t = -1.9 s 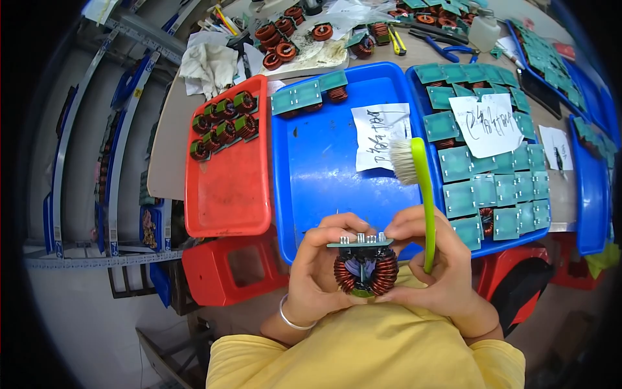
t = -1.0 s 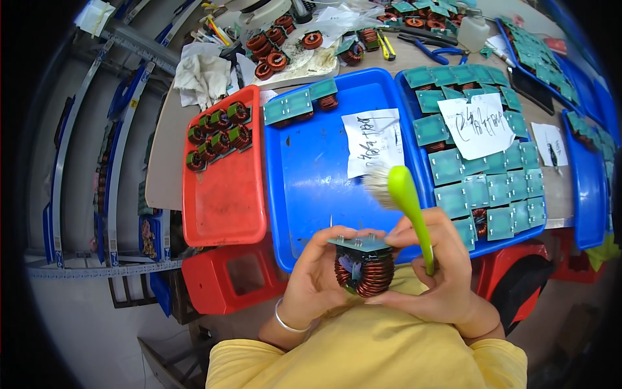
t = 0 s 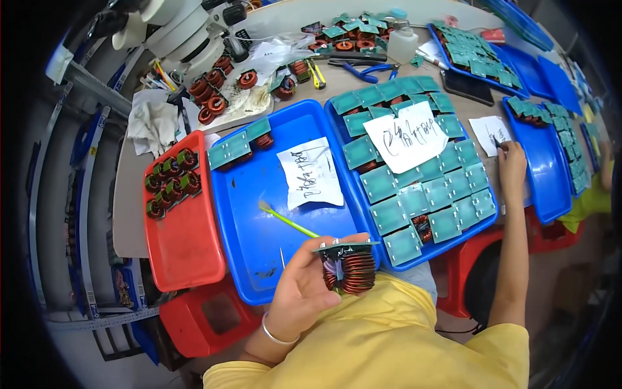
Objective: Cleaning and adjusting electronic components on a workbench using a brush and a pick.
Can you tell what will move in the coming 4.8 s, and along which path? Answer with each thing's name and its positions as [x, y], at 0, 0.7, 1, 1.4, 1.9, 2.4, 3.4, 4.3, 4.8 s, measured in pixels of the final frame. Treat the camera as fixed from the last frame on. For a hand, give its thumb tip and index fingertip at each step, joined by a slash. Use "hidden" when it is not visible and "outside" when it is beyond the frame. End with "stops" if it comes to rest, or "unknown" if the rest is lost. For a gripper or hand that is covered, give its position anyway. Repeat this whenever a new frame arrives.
copper coil on green board: [348, 267] [370, 269] [361, 274] [355, 281] [351, 281] [349, 283] stops
black pick tool: [497, 143] [460, 243] [409, 274] [390, 276] [385, 274] [381, 271] [375, 268] stops
left hand: [338, 296]/[331, 234] [376, 308]/[352, 241] [369, 311]/[348, 250] [367, 319]/[343, 258] [367, 319]/[338, 262] [364, 320]/[335, 263] stops
right hand: [501, 150]/[504, 144] [453, 257]/[458, 227] [403, 295]/[415, 262] [389, 290]/[398, 269] [389, 288]/[397, 268] stops

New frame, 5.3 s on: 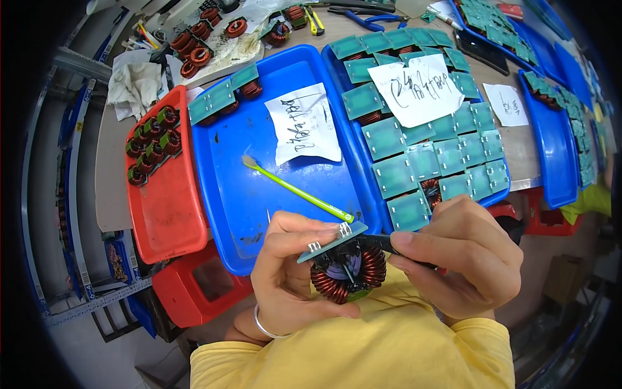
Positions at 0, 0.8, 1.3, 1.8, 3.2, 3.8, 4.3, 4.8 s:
copper coil on green board: [346, 266] [347, 267] [348, 266] [349, 251] [407, 196] [259, 156] [145, 207] [136, 197]
black pick tool: [387, 244] [383, 246] [384, 244] [450, 221] [509, 111] stops
left hand: [362, 312]/[326, 235] [369, 314]/[329, 239] [371, 315]/[328, 239] [356, 301]/[332, 224] [410, 228]/[390, 168] [248, 216]/[193, 187] [209, 272]/[192, 264] [201, 260]/[192, 251]
right hand: [393, 260]/[407, 239] [392, 260]/[403, 241] [392, 256]/[403, 241] [433, 238]/[454, 202] [419, 240]/[461, 196] [294, 186]/[259, 126] [147, 205]/[139, 195] [174, 122]/[170, 110]

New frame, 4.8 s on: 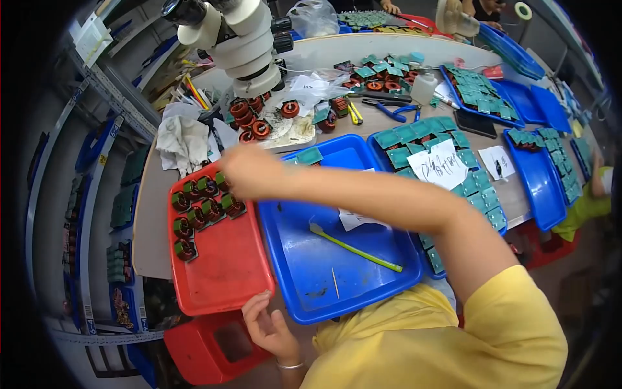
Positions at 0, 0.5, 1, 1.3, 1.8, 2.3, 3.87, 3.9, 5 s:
green-handled brush: [355, 250] [355, 250] [338, 237] [365, 217] [375, 288] [366, 219] [373, 225] [369, 229] [374, 225]
copper coil on green board: [310, 157] [326, 202] [344, 276] [339, 279] [336, 274] [354, 270] [363, 273] [365, 273] [383, 270]
left hand: [274, 309]/[262, 302] [325, 265]/[303, 247] [367, 299]/[321, 260] [358, 305]/[318, 265] [369, 298]/[316, 268] [353, 292]/[339, 256] [382, 301]/[346, 252] [383, 304]/[350, 251] [398, 308]/[358, 249]
right hand: [240, 186]/[235, 174] [329, 217]/[311, 172] [372, 254]/[361, 239] [402, 241]/[387, 226] [418, 275]/[414, 272] [380, 292]/[376, 243] [389, 286]/[382, 251] [383, 293]/[375, 253] [389, 306]/[387, 250]

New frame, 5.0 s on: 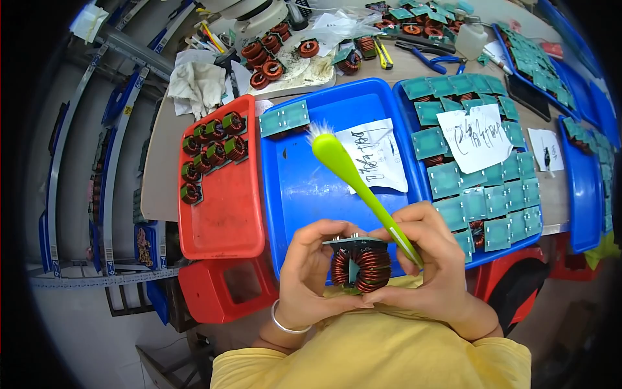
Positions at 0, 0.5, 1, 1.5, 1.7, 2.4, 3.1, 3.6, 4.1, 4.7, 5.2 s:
green-handled brush: [369, 196] [379, 187] [439, 214] [448, 186] [452, 175] [588, 141] [598, 144] [447, 220] [366, 240] [360, 202] [381, 201]
copper coil on green board: [360, 263] [367, 268] [350, 236] [353, 246] [389, 266] [594, 160] hidden hidden hidden hidden hidden
copper coil on green board: [273, 124] [273, 124] [273, 124] [273, 124] [273, 124] [273, 124] [271, 134] [337, 224] [297, 257] [339, 279] [362, 282]
left hand: [373, 309]/[341, 224] [390, 310]/[361, 220] [368, 253]/[348, 214] [371, 275]/[334, 233] [397, 299]/[373, 245] [280, 162]/[269, 121] [277, 147]/[264, 121] [316, 241]/[326, 174] [270, 265]/[304, 220] [298, 270]/[345, 230] [368, 328]/[351, 242]
right hand: [365, 303]/[380, 234] [375, 305]/[383, 230] [469, 237]/[469, 239] [476, 222]/[470, 236] [445, 242]/[433, 218] [588, 170]/[599, 151] [604, 166]/[607, 155] [476, 241]/[472, 233] [414, 247]/[411, 240] [354, 310]/[362, 240] [371, 310]/[383, 245]

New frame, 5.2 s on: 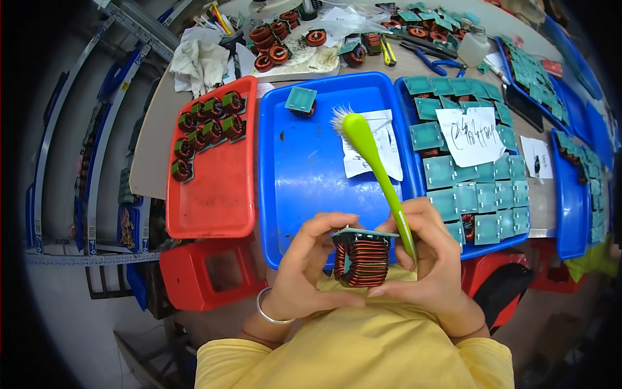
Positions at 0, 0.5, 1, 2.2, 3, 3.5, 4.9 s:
green-handled brush: [383, 180] [373, 248] [409, 177] [433, 190] [406, 177] [380, 177] [398, 179]
copper coil on green board: [362, 258] [339, 235] [365, 264] [355, 229] [351, 228] [356, 245] [372, 251]
left hand: [363, 310]/[351, 218] [352, 260]/[328, 216] [379, 301]/[366, 231] [377, 257]/[344, 210] [340, 253]/[319, 201] [358, 283]/[325, 212] [370, 284]/[348, 219]
right hand: [366, 290]/[383, 223] [417, 249]/[427, 243] [414, 251]/[407, 234] [459, 218]/[466, 212] [404, 252]/[410, 211] [361, 277]/[377, 218] [373, 290]/[397, 225]

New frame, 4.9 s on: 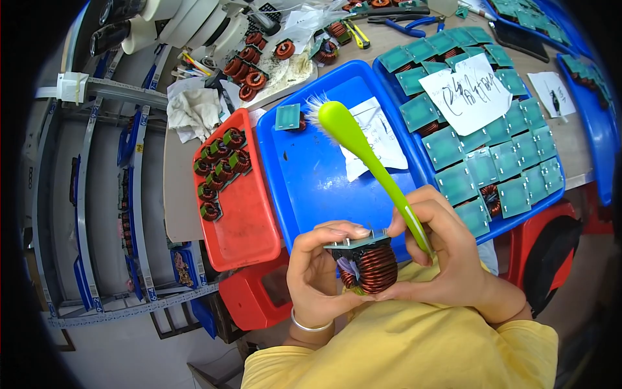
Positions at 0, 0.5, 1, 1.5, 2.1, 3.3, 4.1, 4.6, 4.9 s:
green-handled brush: [384, 178] [398, 242] [379, 239] [392, 242] hidden [413, 237] [353, 314] [366, 194] [372, 195]
copper coil on green board: [365, 263] [355, 237] [350, 237] [343, 229] [601, 110] hidden hidden hidden hidden
copper coil on green board: [290, 118] [290, 118] [290, 118] [290, 118] [290, 118] [339, 224] [323, 252] [355, 269] [351, 279]
left hand: [381, 290]/[339, 233] [373, 262]/[337, 218] [368, 255]/[329, 228] [342, 255]/[329, 203] [309, 190]/[288, 157] [312, 251]/[343, 186] [301, 261]/[331, 223] [328, 271]/[380, 247] [366, 327]/[318, 234]
right hand: [380, 298]/[391, 229] [436, 259]/[443, 236] [434, 234]/[442, 221] [423, 282]/[417, 254] unknown

